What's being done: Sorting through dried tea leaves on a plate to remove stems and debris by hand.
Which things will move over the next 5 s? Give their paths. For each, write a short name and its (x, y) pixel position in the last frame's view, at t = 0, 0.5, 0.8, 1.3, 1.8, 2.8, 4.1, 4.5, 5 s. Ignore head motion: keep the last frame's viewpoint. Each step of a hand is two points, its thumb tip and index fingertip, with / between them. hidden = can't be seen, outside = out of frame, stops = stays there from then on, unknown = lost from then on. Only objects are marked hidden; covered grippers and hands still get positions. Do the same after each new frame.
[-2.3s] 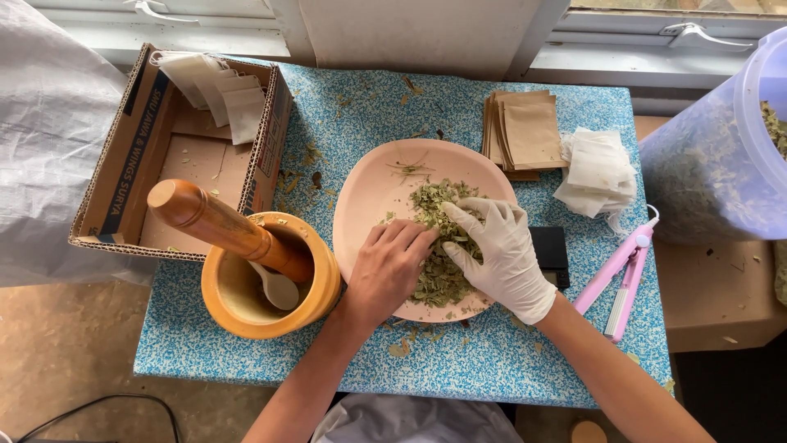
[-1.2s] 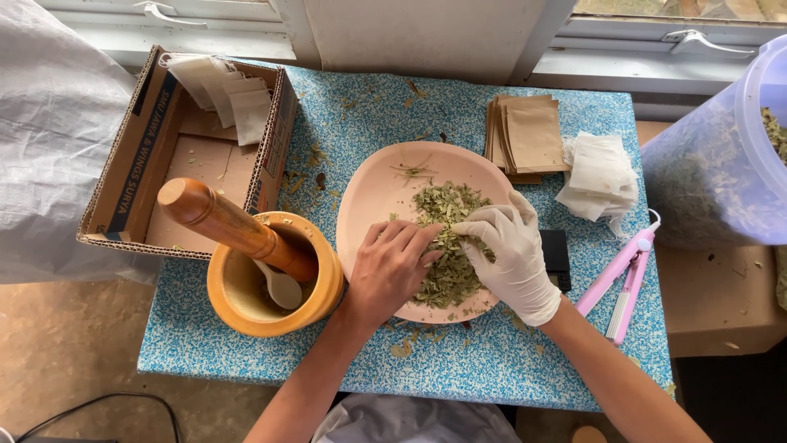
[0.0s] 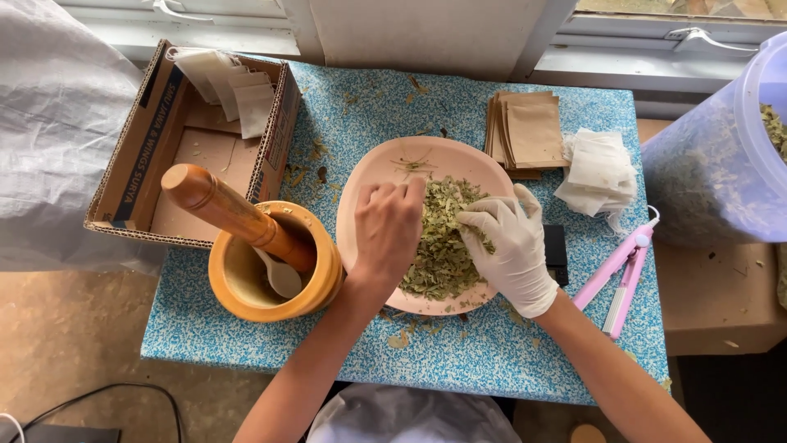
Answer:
left hand: (410, 199)/(419, 197) (395, 166)/(404, 153) (434, 231)/(428, 220) (421, 241)/(431, 230) (420, 238)/(437, 226) (439, 249)/(438, 239) (441, 237)/(439, 240) stops
right hand: (464, 223)/(460, 218) (447, 235)/(452, 213) (450, 242)/(447, 229) (448, 239)/(441, 218) (454, 240)/(457, 242) (456, 237)/(458, 239) (448, 233)/(445, 226) (452, 235)/(451, 233) (457, 234)/(455, 234)

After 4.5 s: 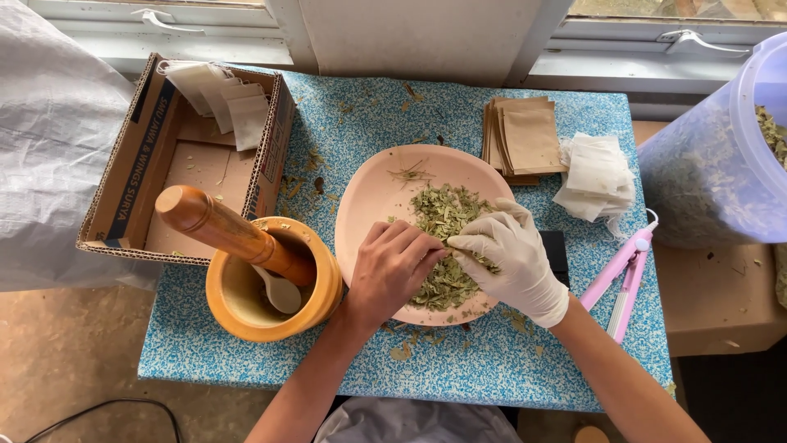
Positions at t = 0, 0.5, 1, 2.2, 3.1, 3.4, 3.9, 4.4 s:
left hand: (443, 248)/(441, 248) (444, 251)/(443, 253) (445, 251)/(445, 253) (440, 250)/(438, 254) (440, 250)/(437, 256) (433, 245)/(430, 252) (424, 238)/(417, 238) (413, 236)/(413, 238)
right hand: (453, 246)/(452, 244) (458, 244)/(457, 244) (456, 248)/(456, 248) (472, 238)/(468, 242) (456, 243)/(452, 242) (460, 241)/(458, 242) (431, 173)/(434, 174) (429, 180)/(433, 177)

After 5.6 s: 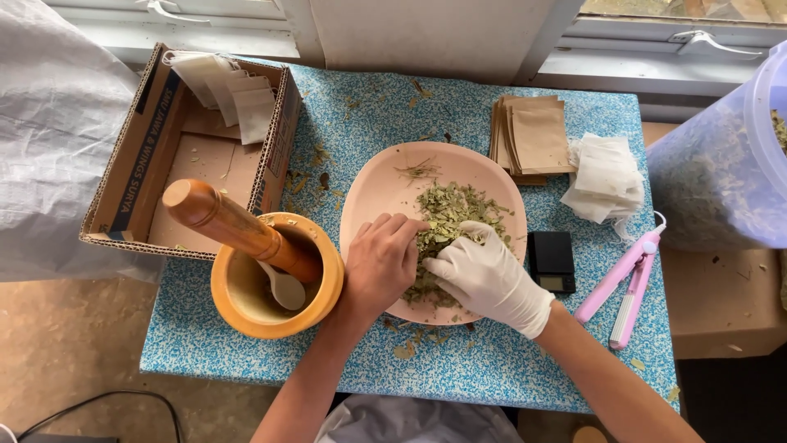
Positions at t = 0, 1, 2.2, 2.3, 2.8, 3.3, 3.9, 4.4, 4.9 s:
left hand: (411, 237)/(427, 231) (430, 262)/(438, 238) (438, 268)/(445, 230) (443, 270)/(441, 234) (441, 242)/(440, 247) (428, 177)/(426, 181) (442, 247)/(437, 227) (438, 261)/(440, 244) (440, 261)/(444, 235)
right hand: (432, 272)/(428, 264) (444, 256)/(442, 232) (442, 252)/(446, 255) (456, 246)/(451, 248) (474, 230)/(464, 230) (477, 223)/(469, 218) (450, 255)/(453, 227) (458, 240)/(453, 229) (457, 241)/(452, 231)

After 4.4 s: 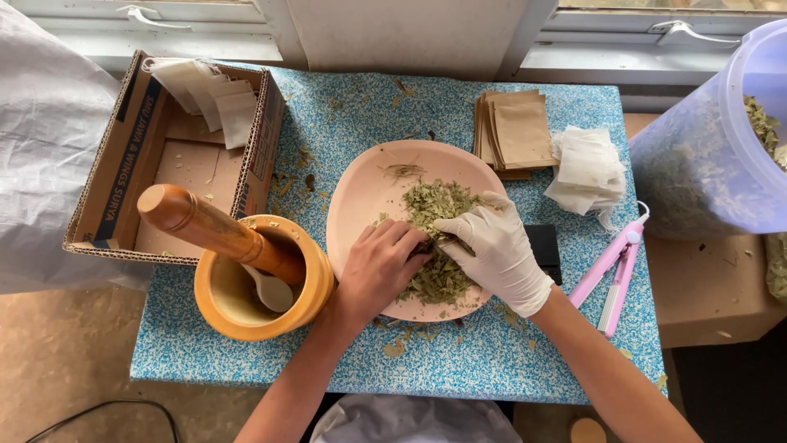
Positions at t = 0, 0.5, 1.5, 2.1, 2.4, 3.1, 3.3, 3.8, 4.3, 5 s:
left hand: (423, 258)/(425, 241) (425, 258)/(427, 232) (432, 236)/(431, 237) (405, 163)/(407, 160) (413, 175)/(407, 176) (420, 249)/(424, 243) (423, 247)/(423, 244) (408, 226)/(414, 221) (417, 236)/(424, 231) (422, 241)/(420, 239)
right hand: (442, 236)/(436, 225) (441, 238)/(435, 227) (439, 233)/(450, 228) (440, 230)/(445, 227) (433, 239)/(440, 225) (446, 232)/(438, 217) (452, 226)/(442, 217) (415, 269)/(427, 262) (435, 241)/(434, 238) (446, 228)/(437, 224)

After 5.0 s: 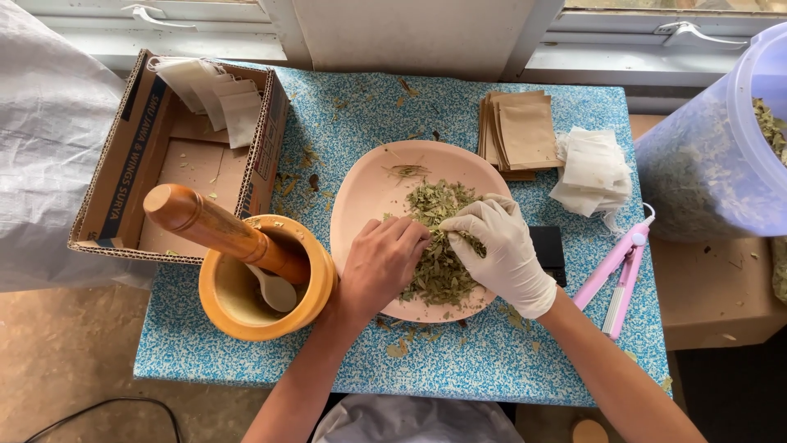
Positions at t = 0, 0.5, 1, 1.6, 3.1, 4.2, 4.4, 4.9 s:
left hand: (426, 242)/(424, 240) (431, 245)/(429, 245) (422, 236)/(417, 242) (412, 234)/(415, 226) (411, 246)/(438, 245) (417, 224)/(419, 225) (413, 204)/(414, 208) (400, 177)/(400, 145)
right hand: (451, 229)/(441, 225) (441, 236)/(437, 236) (436, 247)/(436, 238) (431, 261)/(431, 234) (452, 231)/(453, 225) (456, 222)/(459, 220) (454, 227)/(455, 220) (450, 227)/(454, 221)

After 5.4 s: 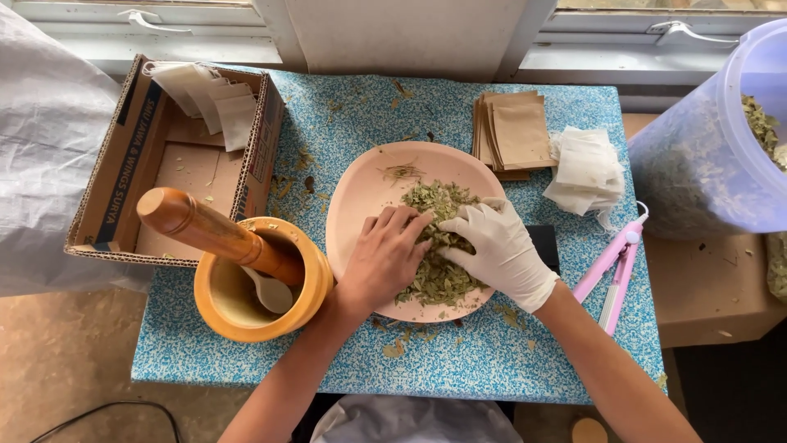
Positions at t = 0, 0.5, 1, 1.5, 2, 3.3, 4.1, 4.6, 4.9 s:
left hand: (425, 244)/(428, 223) (420, 239)/(420, 240) (395, 232)/(414, 226) (401, 236)/(419, 229) (424, 261)/(424, 236) (422, 260)/(424, 242) (422, 236)/(429, 223) (422, 240)/(424, 227) (409, 231)/(421, 222)
right hand: (441, 250)/(445, 227) (444, 241)/(434, 209) (406, 285)/(415, 271) (433, 248)/(431, 245) (438, 249)/(443, 225) (453, 242)/(442, 225) (435, 271)/(433, 235) (441, 257)/(440, 241) (438, 250)/(440, 247)

